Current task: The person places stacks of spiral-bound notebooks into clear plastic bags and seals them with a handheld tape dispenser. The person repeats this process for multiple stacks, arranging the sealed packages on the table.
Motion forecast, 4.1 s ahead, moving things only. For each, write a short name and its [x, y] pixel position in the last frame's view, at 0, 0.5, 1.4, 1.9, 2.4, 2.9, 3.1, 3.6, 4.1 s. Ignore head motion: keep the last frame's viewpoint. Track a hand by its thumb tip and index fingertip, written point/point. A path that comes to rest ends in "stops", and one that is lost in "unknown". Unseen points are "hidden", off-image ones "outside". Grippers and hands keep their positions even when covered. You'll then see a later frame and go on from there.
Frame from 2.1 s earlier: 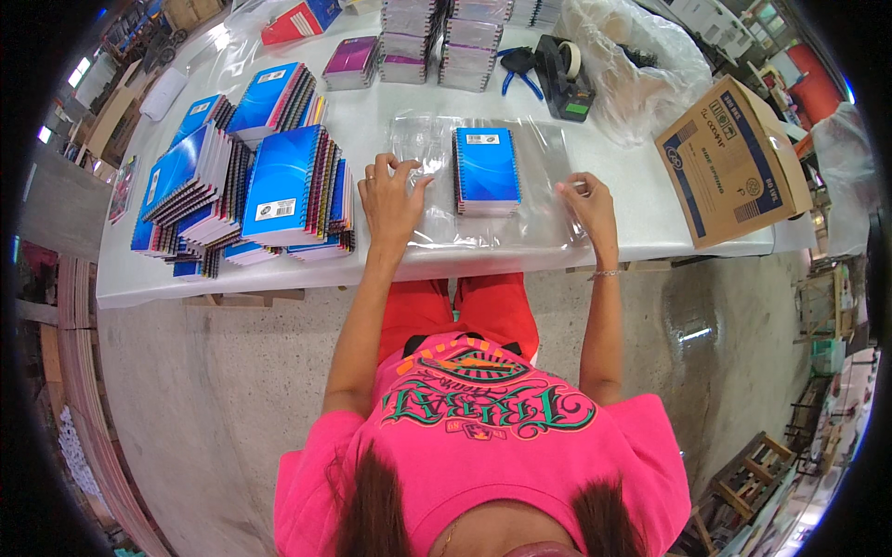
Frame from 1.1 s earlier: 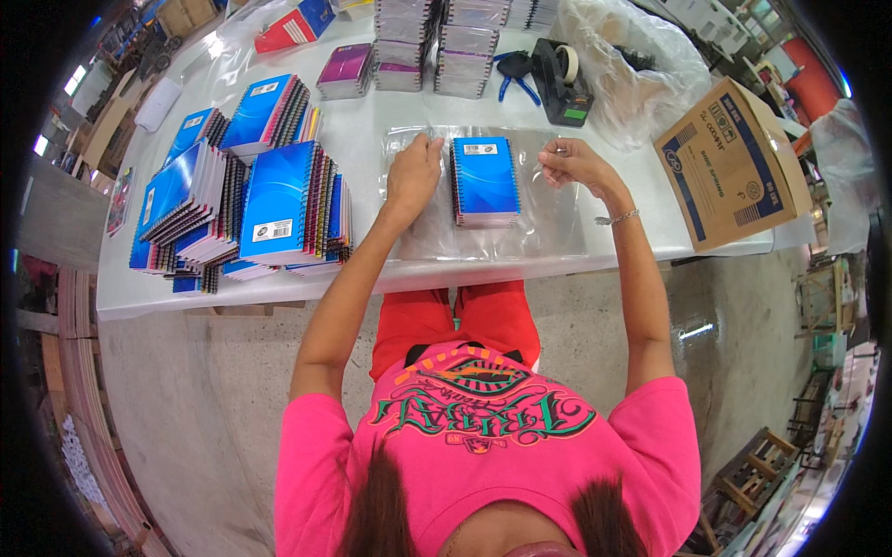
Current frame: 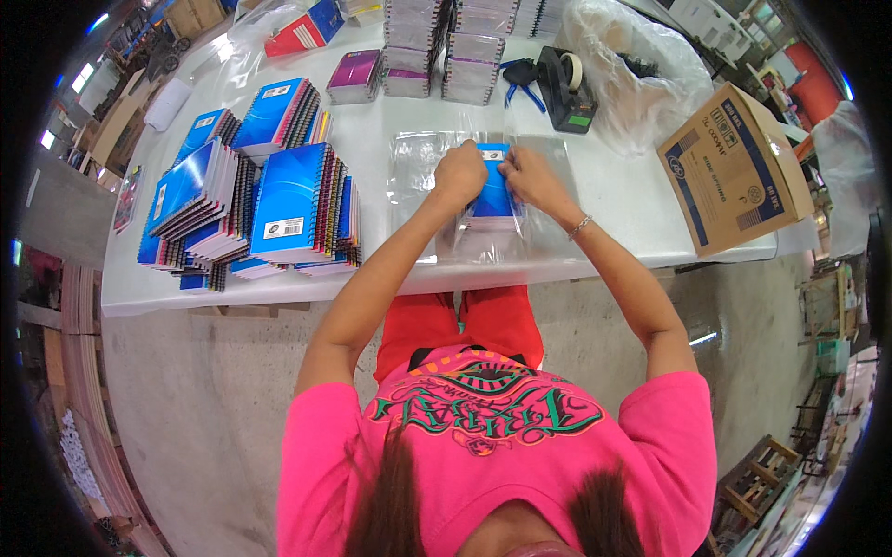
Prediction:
left hand: [478, 152]/[471, 157] [471, 195]/[476, 168] unknown
right hand: [502, 166]/[510, 173] [503, 166]/[508, 172] [516, 169]/[507, 170] [496, 200]/[490, 158] [583, 98]/[591, 96] [593, 98]/[592, 105] [596, 115]/[593, 123] [514, 150]/[522, 158] [487, 177]/[511, 172]

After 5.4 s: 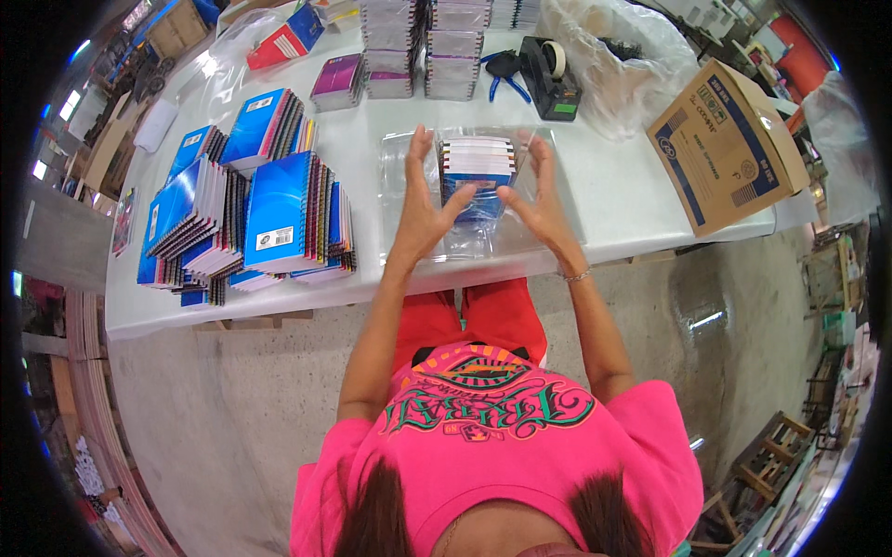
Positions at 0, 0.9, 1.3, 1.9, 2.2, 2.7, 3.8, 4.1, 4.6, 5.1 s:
stack of spiral notebooks with blue and purple covers: [477, 178] [474, 183] [474, 182] [472, 185] [478, 181] [481, 183] [483, 183] [490, 176] [467, 162] [459, 181]
clear plastic wrapping sheet: [477, 185] [474, 185] [474, 187] [472, 189] [474, 186] [475, 188] [481, 191] [488, 183] [467, 162] [459, 181]
left hand: [472, 189]/[423, 133] [468, 150]/[451, 117] [467, 151]/[469, 139] [467, 187]/[470, 175] [472, 184]/[479, 173] [475, 183]/[473, 180] [477, 200]/[489, 156] [506, 191]/[503, 129] [468, 197]/[431, 157] [472, 206]/[424, 156]
right hand: [495, 193]/[527, 134] [493, 154]/[491, 141] [495, 160]/[483, 139] [535, 114]/[529, 105] [571, 77]/[572, 87] [579, 100]/[576, 109] [493, 178]/[503, 200] [459, 232]/[467, 239] [478, 187]/[496, 128] [469, 219]/[480, 156]

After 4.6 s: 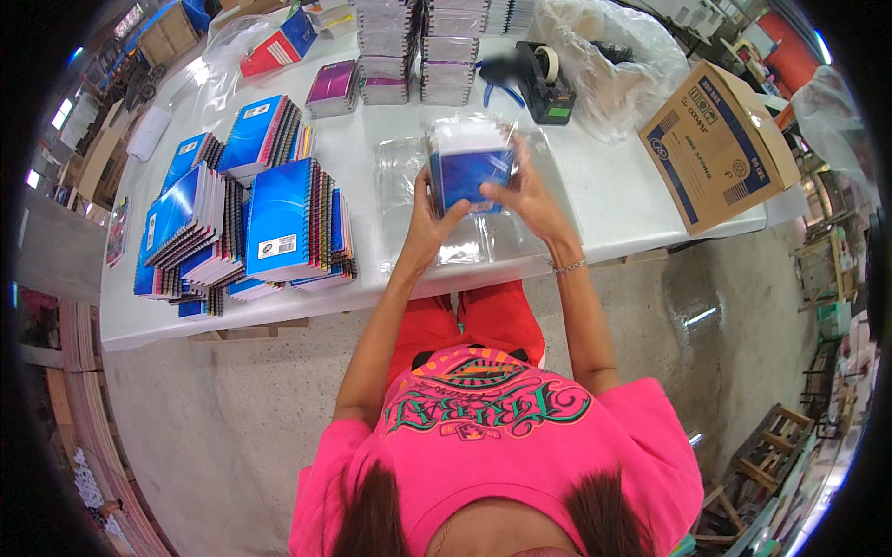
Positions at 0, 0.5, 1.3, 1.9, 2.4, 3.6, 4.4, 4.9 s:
stack of spiral notebooks with blue and purple covers: [470, 167] [461, 185] [465, 192] [461, 172] [462, 182] stops
clear plastic wrapping sheet: [470, 167] [461, 185] [465, 192] [462, 172] [464, 181] stops
left hand: [470, 202]/[433, 162] [474, 210]/[425, 161] [447, 137]/[417, 70] [466, 196]/[433, 139] [458, 151]/[450, 138] [451, 166]/[446, 157] [451, 153]/[451, 139] [451, 158]/[452, 150]
right hand: [481, 192]/[497, 134] [470, 223]/[480, 161] [527, 152]/[512, 99] [461, 209]/[474, 140] [491, 143]/[492, 135] [470, 166]/[468, 152] [472, 146]/[457, 141] [470, 177]/[459, 147]

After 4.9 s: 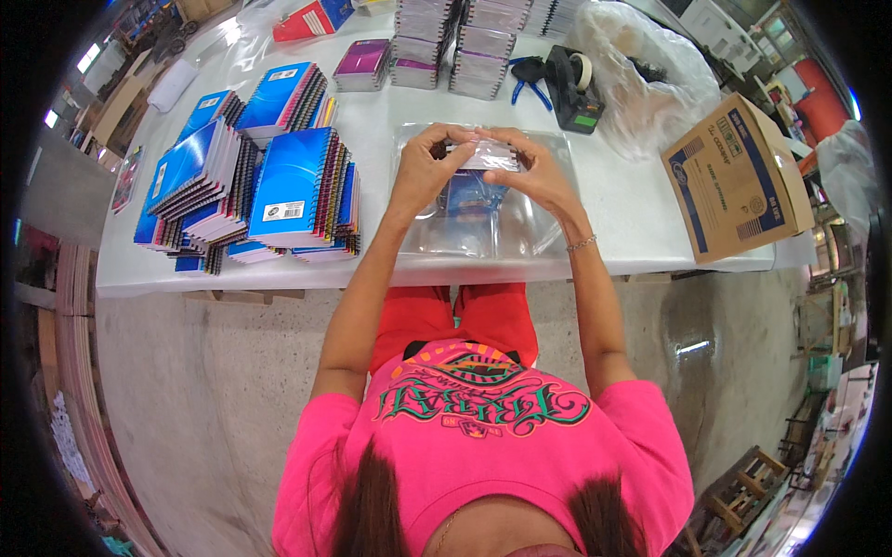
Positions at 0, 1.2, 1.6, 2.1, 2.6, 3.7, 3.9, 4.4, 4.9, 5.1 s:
stack of spiral notebooks with blue and purple covers: [478, 177] [486, 173] [494, 173] [481, 171] [481, 171] [483, 177] [476, 163] [453, 160] [380, 57] [358, 45]
clear plastic wrapping sheet: [478, 175] [485, 173] [492, 173] [479, 170] [479, 171] [482, 177] [476, 163] [452, 160] [379, 56] [358, 45]
left hand: [471, 149]/[473, 141] [478, 174]/[479, 165] [481, 175]/[481, 165] [476, 178]/[480, 172] [477, 181]/[485, 162] [478, 199]/[470, 145] [459, 208]/[480, 181] [434, 212]/[456, 211] [425, 258]/[421, 243] [429, 265]/[420, 245]
right hand: [487, 170]/[480, 139] [598, 93]/[598, 101] [601, 121]/[604, 129] [493, 161]/[496, 181] [492, 161]/[500, 181] [534, 190]/[507, 202] [558, 180]/[505, 184] [489, 203]/[479, 173] [401, 70]/[401, 72] [369, 52]/[374, 55]

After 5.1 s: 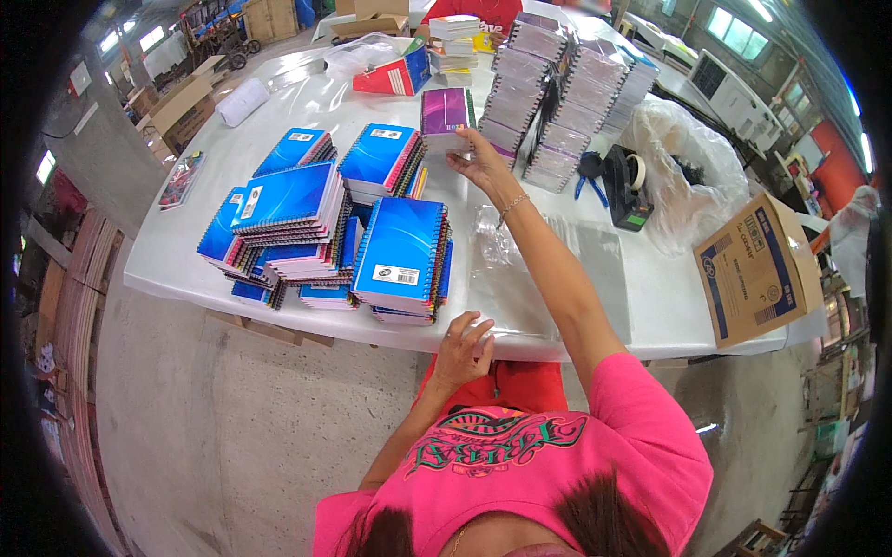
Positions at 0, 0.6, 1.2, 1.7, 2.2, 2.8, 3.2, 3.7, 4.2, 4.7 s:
stack of spiral notebooks with blue cover: [288, 202] [288, 202] [288, 202] [301, 196] [518, 215] [560, 268] [555, 268] [552, 272] [555, 275] [562, 264]
left hand: [490, 340]/[490, 322] [492, 344]/[491, 324] [224, 236]/[239, 237] [248, 193]/[260, 213] [526, 239]/[477, 163] [567, 286]/[544, 230] [560, 293]/[531, 238] [555, 297]/[530, 244] [543, 297]/[523, 245] [558, 260]/[544, 258]
right hand: [459, 129]/[459, 132] [443, 144]/[458, 140] [383, 130]/[370, 136] [318, 166]/[337, 157] [570, 262]/[553, 182] [562, 293]/[568, 246] [555, 299]/[561, 253] [550, 307]/[562, 257] [550, 307]/[568, 256] [572, 273]/[563, 264]

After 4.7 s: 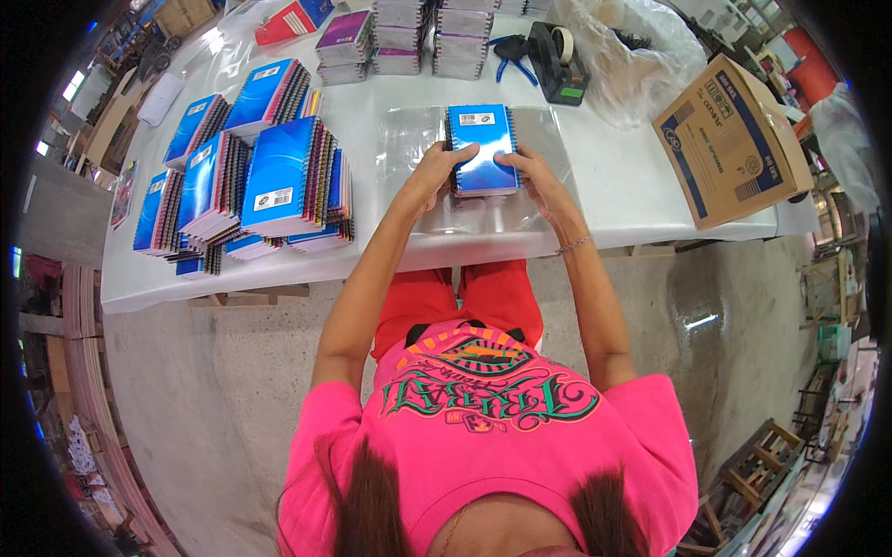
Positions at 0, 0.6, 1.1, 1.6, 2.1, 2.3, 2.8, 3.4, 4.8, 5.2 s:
left hand: [479, 146]/[469, 149] [473, 149]/[464, 159] [435, 150]/[403, 148] [430, 163]/[412, 154] [426, 156]/[406, 144] [431, 148]/[395, 125] [434, 140]/[432, 148] [468, 123]/[458, 127] [487, 178]/[484, 128] [486, 177]/[480, 130]
right hand: [498, 157]/[492, 151] [494, 159]/[498, 161] [539, 170]/[558, 165] [547, 175]/[559, 163] [551, 152]/[560, 154] [543, 149]/[546, 156] [537, 136]/[541, 147] [494, 133]/[501, 143] [490, 131]/[496, 140] [501, 151]/[494, 144]

